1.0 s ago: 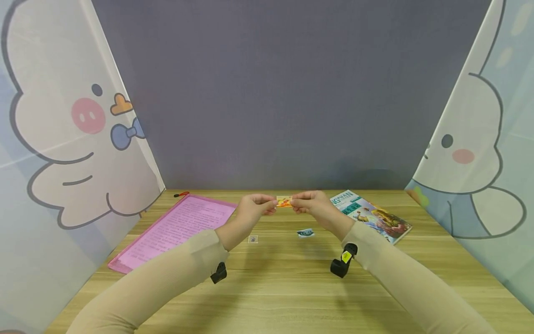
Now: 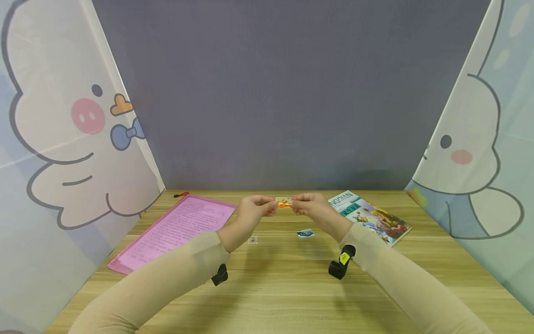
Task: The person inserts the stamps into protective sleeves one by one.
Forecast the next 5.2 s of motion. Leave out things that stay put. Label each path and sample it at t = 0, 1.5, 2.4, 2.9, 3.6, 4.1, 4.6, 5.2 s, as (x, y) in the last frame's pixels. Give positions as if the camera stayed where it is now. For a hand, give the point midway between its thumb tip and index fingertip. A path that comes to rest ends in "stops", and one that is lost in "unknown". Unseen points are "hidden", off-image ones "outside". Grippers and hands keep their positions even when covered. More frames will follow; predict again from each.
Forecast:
orange stamp in clear sleeve: (284, 203) (281, 209) (276, 232) (275, 238) stops
left hand: (276, 205) (274, 212) (268, 236) (267, 243) (266, 244) (270, 242) (296, 250) (310, 260)
right hand: (290, 204) (288, 209) (283, 235) (283, 241) (284, 242) (285, 235) (303, 228) (308, 235)

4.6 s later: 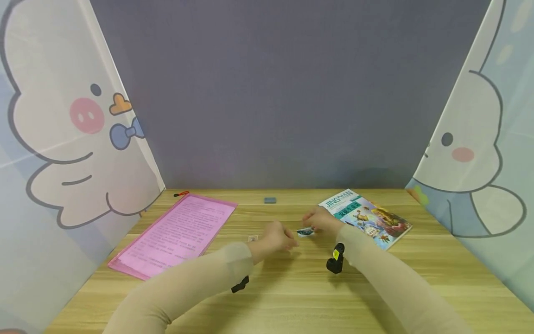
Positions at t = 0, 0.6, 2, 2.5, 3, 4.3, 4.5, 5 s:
teal and white stamp: (305, 232) (305, 232) (305, 231) (306, 230) (305, 223) (305, 196) stops
clear plastic sleeve: hidden (310, 255) (312, 253) (309, 249) (304, 243) (283, 202) (282, 199) (283, 196)
left hand: (295, 249) (310, 259) (309, 263) (309, 260) (305, 250) (280, 204) stops
right hand: (303, 226) (308, 234) (308, 237) (310, 236) (308, 229) (305, 201) (303, 200) (302, 198)

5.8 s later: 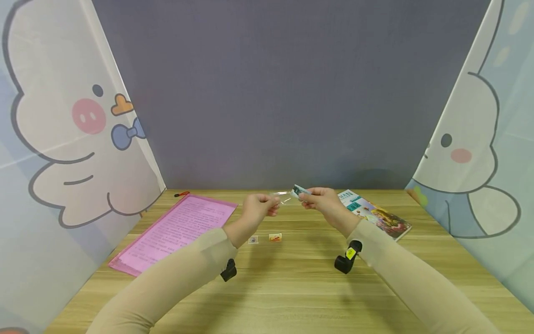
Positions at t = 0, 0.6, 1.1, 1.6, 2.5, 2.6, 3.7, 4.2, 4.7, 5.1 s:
teal and white stamp: (301, 192) (298, 193) (297, 195) (297, 196) (297, 198) (297, 198) (291, 202) stops
right hand: (300, 198) (298, 198) (297, 201) (296, 203) (296, 205) (296, 205) (294, 209) (293, 209) (292, 208) (296, 204)

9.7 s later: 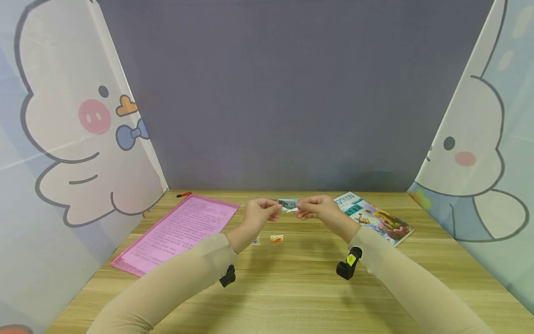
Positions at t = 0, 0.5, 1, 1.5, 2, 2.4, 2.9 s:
teal and white stamp: (288, 205) (291, 204) (299, 208) (307, 221) (311, 232) (312, 236) (312, 237)
clear plastic sleeve: (288, 205) (291, 204) (299, 208) (307, 221) (311, 232) (312, 236) (312, 237)
left hand: (280, 208) (283, 208) (291, 212) (298, 225) (303, 237) (304, 241) (303, 243)
right hand: (297, 207) (299, 206) (308, 210) (316, 224) (321, 238) stops

